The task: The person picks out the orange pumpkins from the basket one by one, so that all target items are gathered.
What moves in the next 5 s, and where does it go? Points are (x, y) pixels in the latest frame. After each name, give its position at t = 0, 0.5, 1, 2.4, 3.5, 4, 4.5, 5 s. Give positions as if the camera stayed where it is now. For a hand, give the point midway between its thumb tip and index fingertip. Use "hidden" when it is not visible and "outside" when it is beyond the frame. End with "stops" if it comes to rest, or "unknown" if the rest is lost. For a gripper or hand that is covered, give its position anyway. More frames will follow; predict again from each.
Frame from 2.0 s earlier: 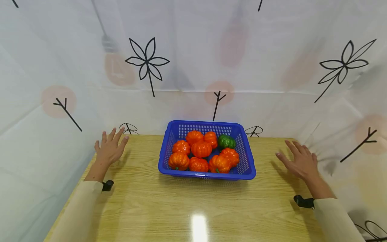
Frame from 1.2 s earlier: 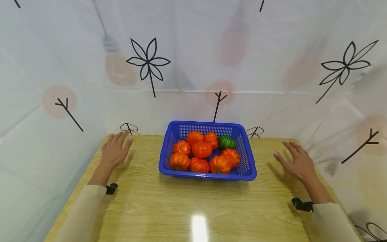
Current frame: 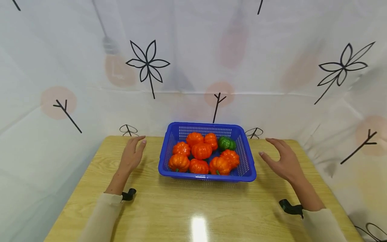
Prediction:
orange pumpkin: (220, 167) (220, 167) (220, 167) (219, 166) (221, 164) (225, 157) (233, 148) (240, 142)
left hand: (152, 139) (162, 140) (172, 142) stops
right hand: (272, 147) (261, 147) (246, 152) (226, 168) (230, 165) (234, 158) (244, 150) (254, 144)

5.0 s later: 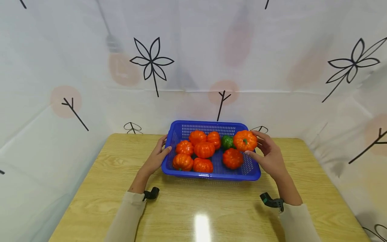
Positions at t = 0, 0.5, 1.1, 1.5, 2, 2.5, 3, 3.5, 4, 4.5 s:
orange pumpkin: (245, 141) (256, 136) (263, 135) (262, 139) (259, 142) stops
right hand: (259, 143) (269, 138) (276, 137) (276, 139) (271, 142) (272, 142) (274, 144) (274, 143) (260, 144) (243, 152)

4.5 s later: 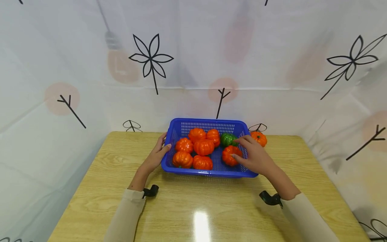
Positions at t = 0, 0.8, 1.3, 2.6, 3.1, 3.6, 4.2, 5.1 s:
orange pumpkin: (232, 156) (229, 157) (229, 158) (241, 143) (253, 135) (265, 132) (277, 132) (277, 140)
right hand: (242, 149) (233, 154) (233, 155) (248, 144) (262, 136) (274, 131) (287, 131) (287, 141)

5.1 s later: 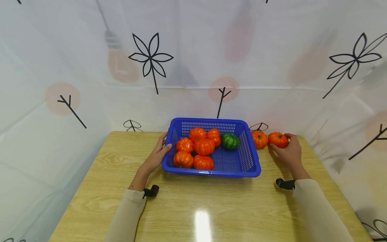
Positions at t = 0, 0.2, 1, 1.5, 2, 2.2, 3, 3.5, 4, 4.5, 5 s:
orange pumpkin: (204, 147) (204, 147) (204, 147) (204, 147) (204, 147) (204, 147) (204, 147) (204, 146) (204, 146) (209, 144) (223, 141)
right hand: (289, 140) (288, 140) (291, 139) (286, 138) (271, 135) (260, 135) (226, 141) (217, 144) (214, 147) (220, 144) (233, 141)

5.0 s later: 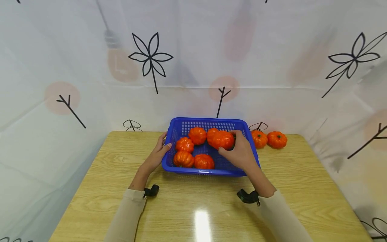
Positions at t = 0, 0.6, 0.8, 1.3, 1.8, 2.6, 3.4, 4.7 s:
orange pumpkin: (223, 141) (244, 139) (253, 139) (272, 140) (286, 138) (296, 136) (294, 141) (294, 140)
right hand: (233, 140) (255, 137) (262, 136) (279, 137) (295, 137) (306, 136) (305, 140) (296, 140)

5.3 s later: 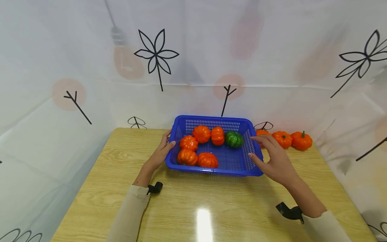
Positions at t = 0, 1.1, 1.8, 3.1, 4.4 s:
orange pumpkin: (207, 160) (207, 160) (208, 161) (221, 153) (248, 146)
right hand: (259, 148) (216, 163) (215, 162) (227, 154) (256, 146)

